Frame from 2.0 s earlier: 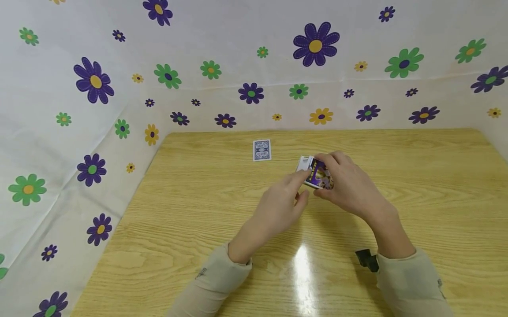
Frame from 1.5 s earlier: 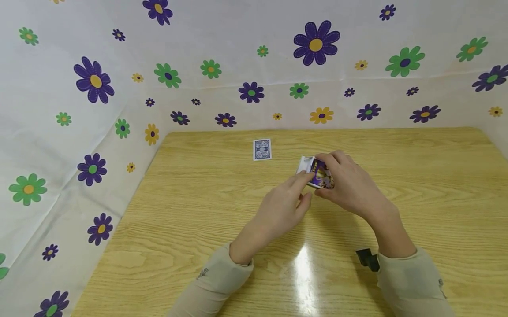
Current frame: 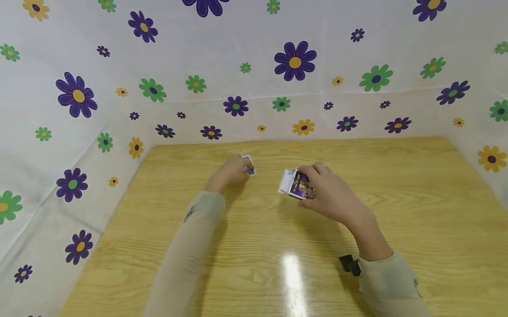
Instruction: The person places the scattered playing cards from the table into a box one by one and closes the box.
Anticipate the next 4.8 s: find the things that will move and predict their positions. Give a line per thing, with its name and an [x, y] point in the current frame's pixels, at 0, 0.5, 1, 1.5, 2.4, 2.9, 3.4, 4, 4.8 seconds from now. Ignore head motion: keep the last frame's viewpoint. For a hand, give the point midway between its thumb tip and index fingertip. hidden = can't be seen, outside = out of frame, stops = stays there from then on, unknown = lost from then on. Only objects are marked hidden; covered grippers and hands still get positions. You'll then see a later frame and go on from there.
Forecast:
blue-backed playing card: [245, 166] [243, 166] [245, 180] [243, 185] [240, 182] [241, 170] [266, 175] [272, 179] [278, 179]
left hand: [243, 172] [241, 170] [238, 177] [235, 181] [223, 176] [223, 167] [244, 171] [249, 169] [258, 171]

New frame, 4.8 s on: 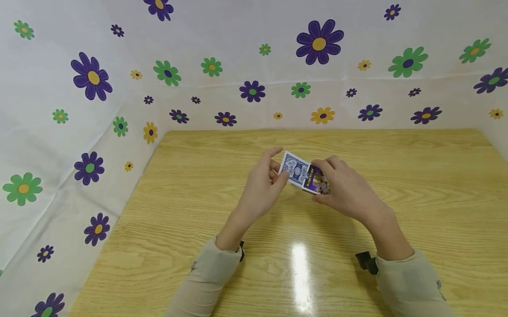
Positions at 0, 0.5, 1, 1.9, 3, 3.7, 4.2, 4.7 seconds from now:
purple playing card box: [317, 180] [319, 178] [323, 176] [321, 174] [326, 160] [306, 172] [304, 178] [306, 177]
blue-backed playing card: [297, 171] [302, 166] [306, 164] [310, 168] hidden hidden hidden hidden
left hand: [276, 162] [283, 164] [286, 164] [294, 174] [297, 170] [278, 162] [278, 160] [278, 158]
right hand: [302, 180] [304, 178] [307, 176] [306, 175] [309, 157] [296, 161] [304, 161] [305, 158]

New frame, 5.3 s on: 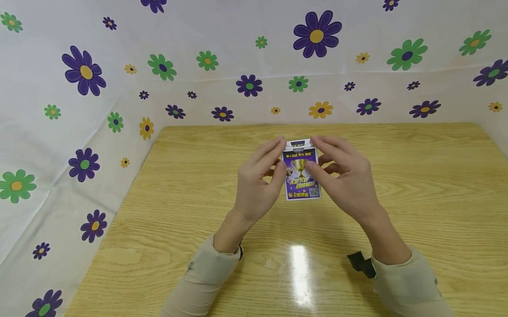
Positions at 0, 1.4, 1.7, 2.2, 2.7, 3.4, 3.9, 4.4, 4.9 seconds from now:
purple playing card box: [302, 173] [302, 178] [302, 178] [301, 180] [302, 179] [303, 179] [312, 165] [303, 154] [300, 162]
left hand: [276, 153] [280, 160] [280, 159] [281, 159] [281, 160] [281, 160] [287, 158] [284, 151] [281, 163]
right hand: [299, 154] [296, 159] [295, 158] [296, 159] [296, 160] [299, 159] [311, 145] [304, 142] [292, 154]

